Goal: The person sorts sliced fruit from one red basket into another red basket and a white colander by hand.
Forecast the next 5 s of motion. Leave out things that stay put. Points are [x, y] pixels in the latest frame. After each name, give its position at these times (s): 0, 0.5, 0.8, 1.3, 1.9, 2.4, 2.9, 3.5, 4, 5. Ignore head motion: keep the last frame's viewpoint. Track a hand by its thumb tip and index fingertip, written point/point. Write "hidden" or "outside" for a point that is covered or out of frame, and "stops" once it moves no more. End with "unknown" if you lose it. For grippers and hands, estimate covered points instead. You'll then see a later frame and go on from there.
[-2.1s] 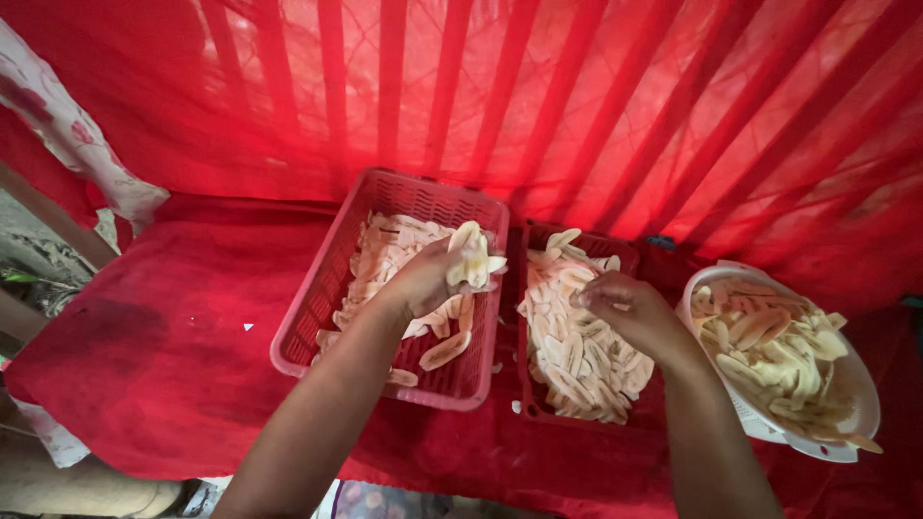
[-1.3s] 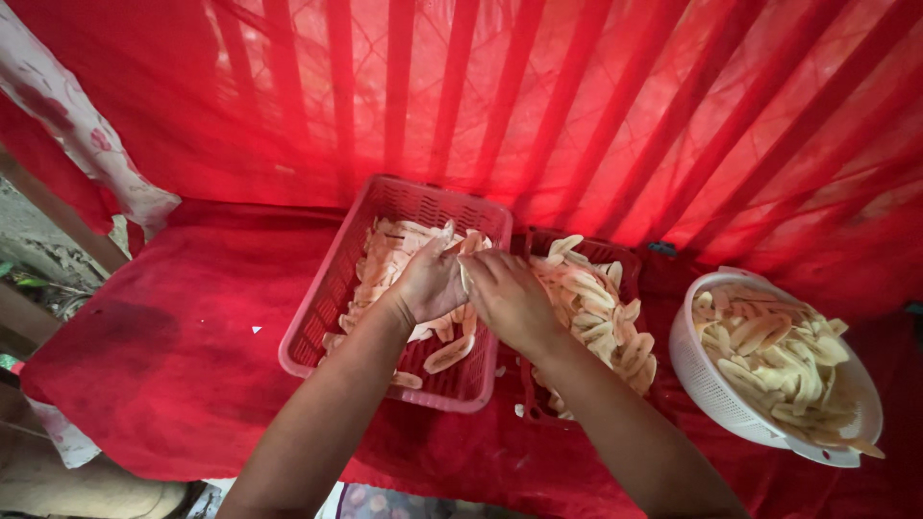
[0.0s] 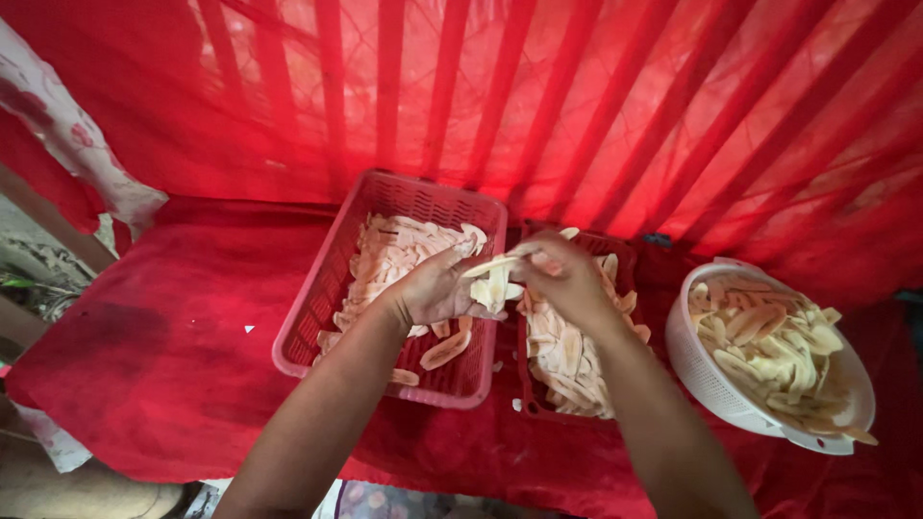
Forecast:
small bunch of banana slices: [492, 284] [486, 270] [483, 272] [491, 277] [487, 276] [489, 268] [485, 264] [483, 258] [489, 262] [486, 283]
left hand: [468, 239]/[514, 265] [478, 290]/[502, 252] [486, 294]/[501, 265] [484, 296]/[507, 259] [480, 287]/[496, 252] [475, 265]/[498, 237] [472, 259]/[494, 231] [467, 257]/[486, 224] [473, 264]/[492, 226] [474, 274]/[489, 264]
right hand: [517, 270]/[516, 256] [504, 303]/[501, 274] [496, 301]/[488, 272] [568, 275]/[563, 255] [531, 280]/[528, 270] [499, 298]/[507, 271] [490, 287]/[496, 259] [489, 292]/[500, 274] [533, 301]/[538, 285] [520, 298]/[524, 283]

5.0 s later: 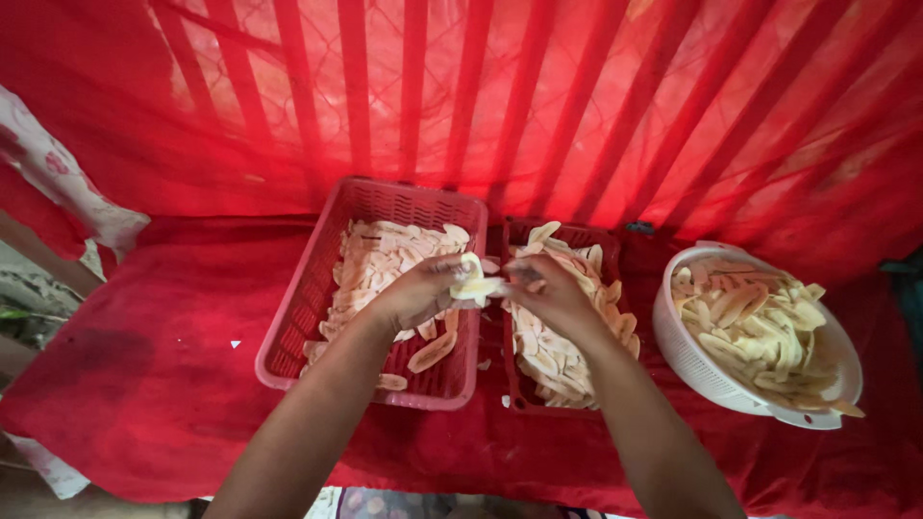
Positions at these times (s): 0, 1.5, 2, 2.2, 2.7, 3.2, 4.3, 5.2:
long banana slice: [431, 352] [431, 352] [428, 367] [429, 366] [439, 340] [460, 313] stops
handful of banana slices: hidden hidden hidden hidden hidden hidden [340, 353] [366, 304]
left hand: [460, 273]/[475, 262] [468, 309]/[465, 303] [455, 348]/[440, 351] [457, 349]/[446, 343] [449, 332]/[450, 315] [461, 326]/[457, 285] [374, 361]/[332, 308] [375, 275]/[378, 274]
right hand: [506, 294]/[509, 279] [585, 333]/[580, 324] [550, 335]/[547, 326] [526, 341]/[523, 331] [509, 329]/[508, 314] [560, 303]/[556, 296] [542, 295]/[540, 285] [539, 305]/[536, 295]

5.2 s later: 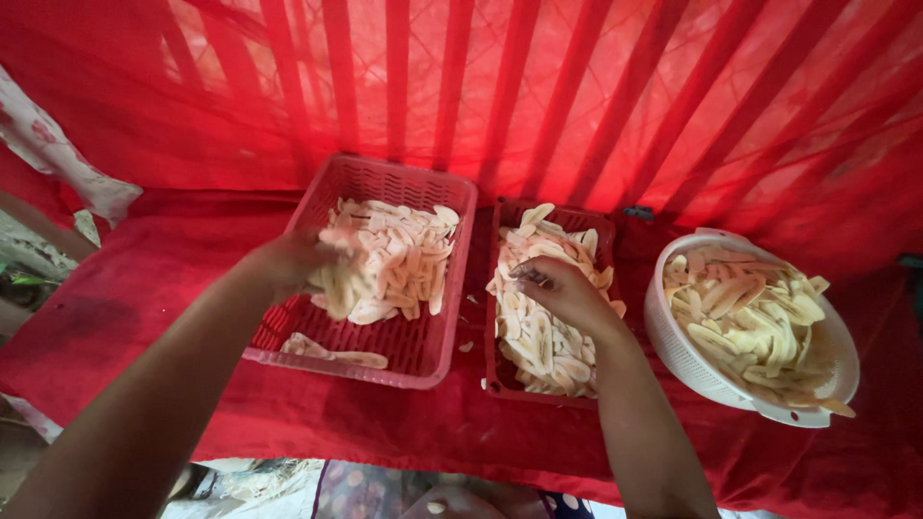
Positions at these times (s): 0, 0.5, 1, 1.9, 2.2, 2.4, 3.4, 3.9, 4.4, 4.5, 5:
handful of banana slices: [340, 281] [405, 242] [436, 252] [438, 266] [438, 267] [436, 268] [441, 266] [441, 267] [446, 264] [442, 270] [431, 248]
left hand: [349, 252]/[355, 251] [410, 229]/[405, 205] [439, 239]/[446, 218] [439, 260]/[448, 236] [441, 261]/[450, 242] [438, 260]/[441, 231] [443, 261]/[454, 236] [447, 265]/[455, 241] [448, 262]/[453, 232] [444, 264]/[451, 232] [431, 238]/[439, 222]
right hand: [518, 287]/[516, 277] [488, 262]/[487, 234] [478, 222]/[473, 212] [476, 243]/[469, 230] [471, 245]/[467, 229] [502, 232]/[497, 221] [480, 233]/[485, 213] [478, 231]/[478, 217] [482, 231]/[483, 213] [488, 228]/[490, 212] [507, 226]/[510, 218]

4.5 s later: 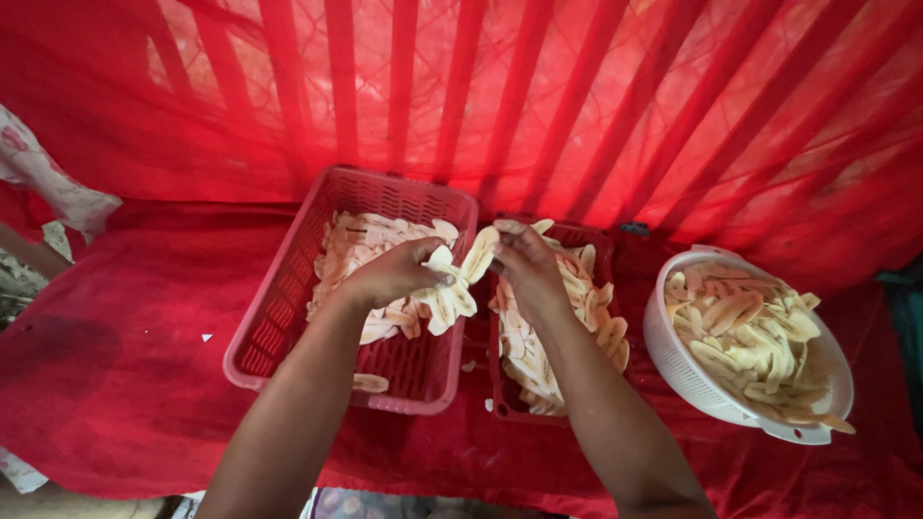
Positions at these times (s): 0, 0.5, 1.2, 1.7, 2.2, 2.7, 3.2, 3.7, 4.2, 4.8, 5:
handful of banana slices: [447, 287] [436, 265] [443, 279] [433, 254] [447, 255] [456, 257] [452, 252] [455, 259] [449, 249] [449, 250] [442, 239]
left hand: [451, 281]/[455, 248] [437, 255]/[443, 239] [453, 282]/[455, 252] [436, 248]/[443, 231] [446, 271]/[450, 232] [453, 279]/[460, 237] [454, 275]/[458, 238] [458, 274]/[463, 243] [452, 267]/[454, 230] [453, 261]/[452, 229] [453, 254]/[452, 230]
right hand: [494, 246]/[496, 229] [512, 243]/[514, 235] [480, 252]/[476, 253] [513, 247]/[510, 238] [475, 267]/[473, 249] [487, 250]/[480, 244] [519, 239]/[516, 235] [481, 257]/[483, 247] [564, 226]/[577, 215] [487, 254]/[489, 237] [491, 251]/[488, 238]

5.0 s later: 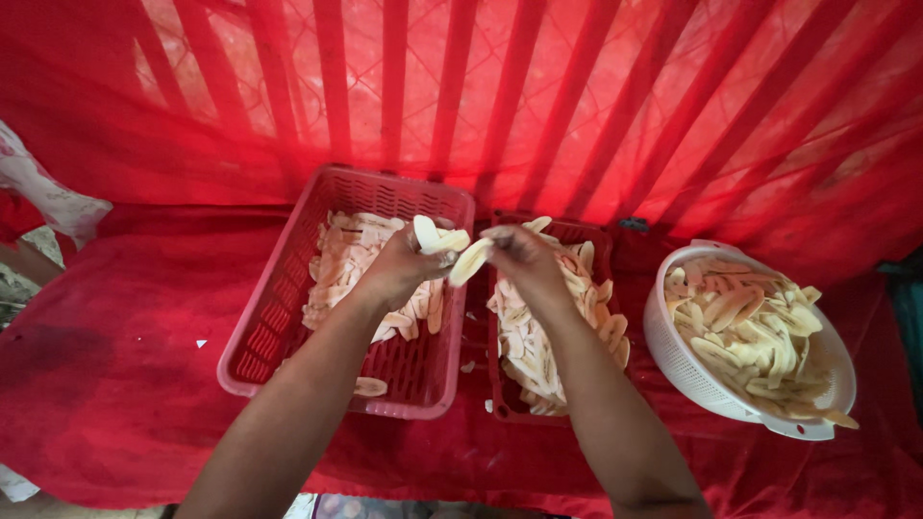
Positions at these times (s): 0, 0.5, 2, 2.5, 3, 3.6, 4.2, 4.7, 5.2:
handful of banana slices: [440, 239] [448, 254] [460, 258] [457, 248] [490, 237] hidden hidden hidden hidden
left hand: [451, 254]/[450, 230] [435, 236]/[453, 231] [454, 262]/[457, 255] [443, 255]/[449, 243] [429, 241]/[434, 220] [423, 324]/[434, 278] [434, 297]/[430, 273] [433, 287]/[430, 261] [434, 271]/[426, 252]
right hand: [490, 250]/[486, 236] [490, 249]/[490, 233] [479, 256]/[475, 247] [560, 216]/[566, 208] [515, 240]/[508, 231] [556, 215]/[556, 211] [548, 218]/[548, 215] [544, 222]/[543, 216] [538, 223]/[533, 220]

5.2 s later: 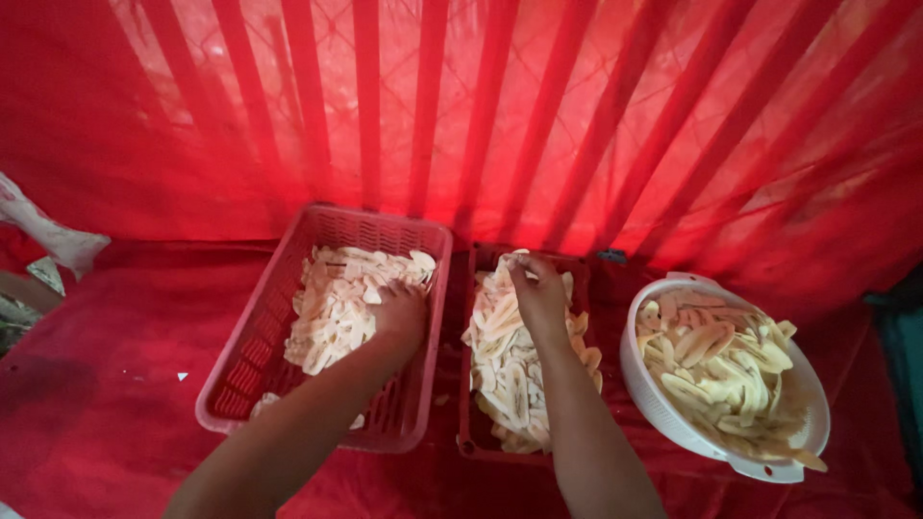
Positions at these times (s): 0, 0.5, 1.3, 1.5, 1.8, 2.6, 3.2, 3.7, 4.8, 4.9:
large clump of banana slices: [389, 296] [383, 292] [369, 268] [377, 274] [372, 266] [366, 259] [358, 255] [369, 268] stops
left hand: [413, 305]/[406, 285] [416, 306]/[414, 292] [356, 255]/[366, 244] [360, 257]/[375, 244] [319, 237]/[354, 217] [289, 232]/[355, 216] [300, 238]/[364, 232] [322, 243]/[365, 232] [318, 237]/[375, 234] [312, 230]/[375, 226]
right hand: [511, 261]/[507, 258] [509, 267]/[505, 261] [483, 276]/[477, 269] [427, 304]/[442, 264] [393, 294]/[394, 268] [401, 252]/[394, 223] [358, 296]/[341, 269] [440, 233]/[434, 217] [495, 251]/[487, 243] [539, 250]/[526, 257]

